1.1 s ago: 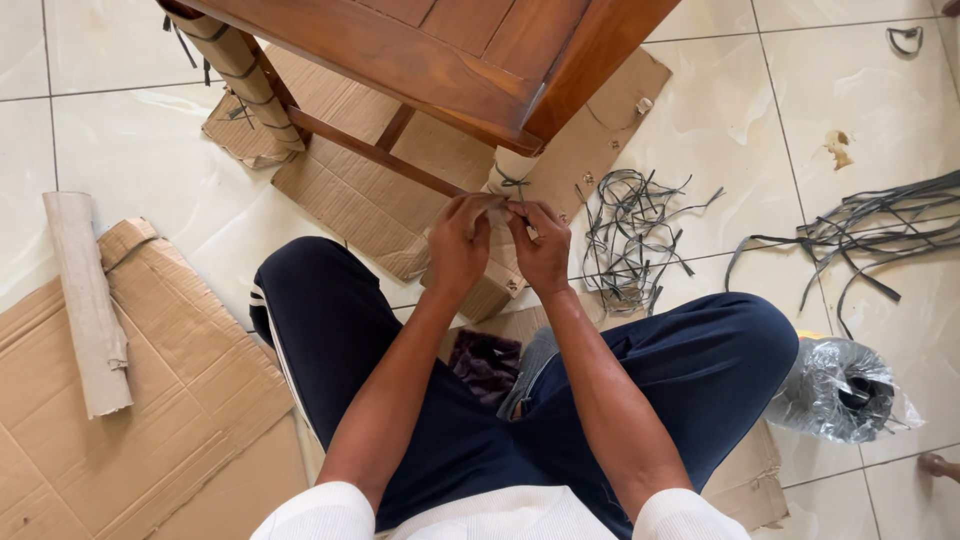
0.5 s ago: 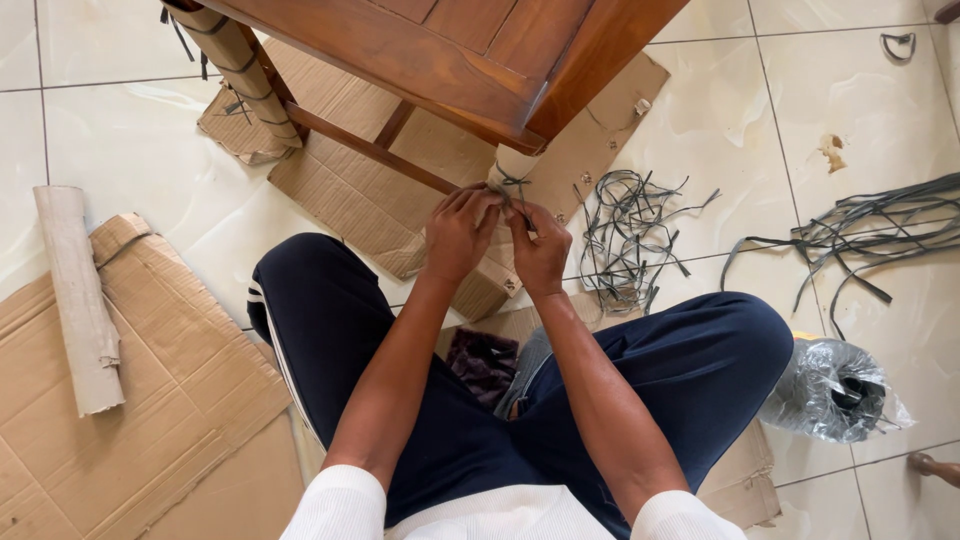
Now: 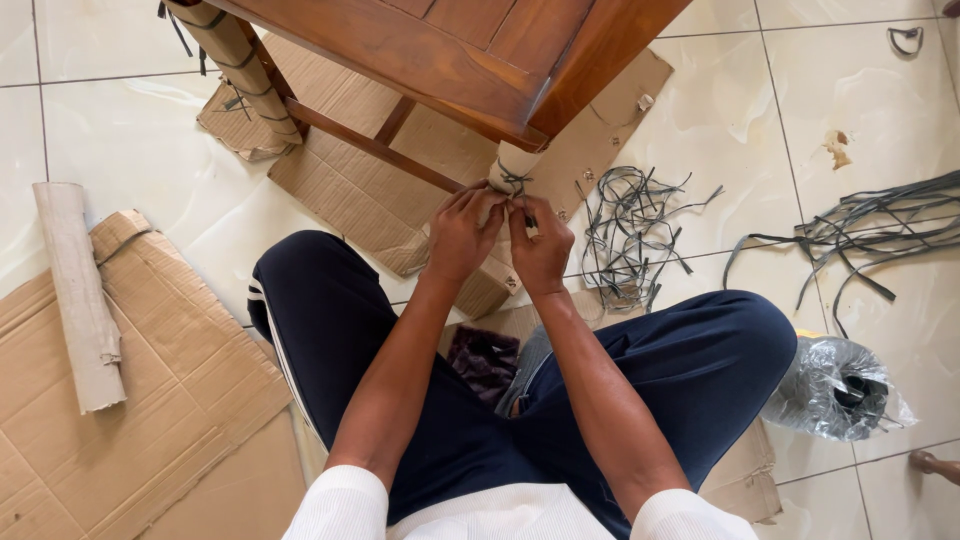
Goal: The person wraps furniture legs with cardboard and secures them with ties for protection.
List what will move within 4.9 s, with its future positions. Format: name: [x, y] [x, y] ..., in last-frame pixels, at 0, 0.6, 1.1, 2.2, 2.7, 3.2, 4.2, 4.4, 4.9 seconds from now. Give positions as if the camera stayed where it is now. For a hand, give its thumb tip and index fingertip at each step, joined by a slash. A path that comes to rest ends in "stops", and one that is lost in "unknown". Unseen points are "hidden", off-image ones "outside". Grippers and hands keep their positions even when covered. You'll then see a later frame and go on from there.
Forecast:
left hand: [499, 209]/[499, 198] [500, 209]/[499, 198] [493, 201]/[491, 191] [490, 198]/[491, 201] [484, 193]/[484, 199] [516, 220]/[516, 219] [540, 293]/[533, 289] [542, 288]/[536, 283] [540, 253]/[537, 259]
right hand: [515, 206]/[519, 202] [513, 211]/[513, 202] [509, 213]/[512, 203] [512, 215]/[518, 211] [519, 221]/[520, 220] [523, 239]/[526, 236] [574, 277]/[577, 268] [576, 262]/[577, 261] [543, 275]/[541, 272]

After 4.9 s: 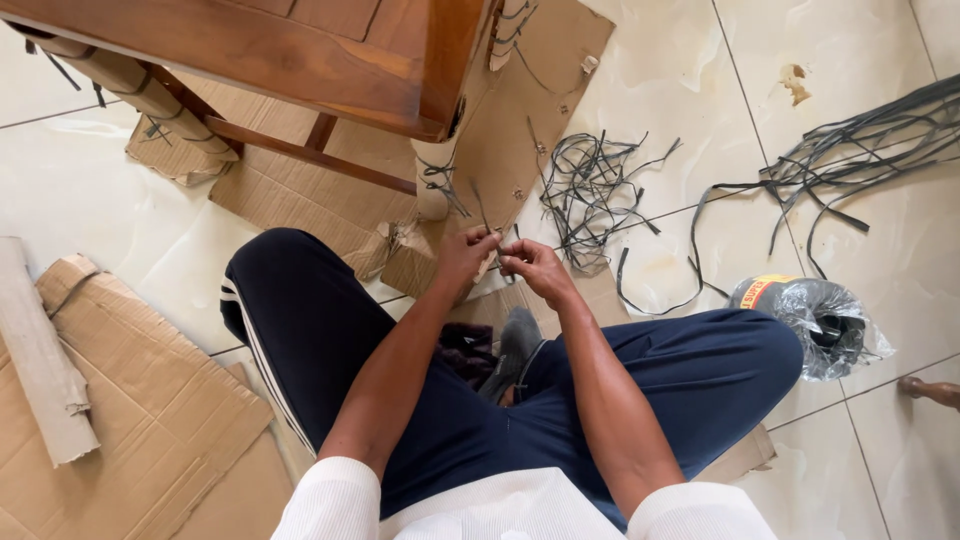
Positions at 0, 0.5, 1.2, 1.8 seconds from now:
long dark plastic tie: [499, 251] [501, 245] [511, 176] [435, 180]
left hand: [497, 237]/[497, 243] [467, 218]/[467, 229] [413, 191]/[405, 186] [405, 197]/[405, 193]
right hand: [504, 259]/[503, 256] [522, 248]/[524, 245] [510, 181]/[509, 185] [470, 179]/[468, 167]

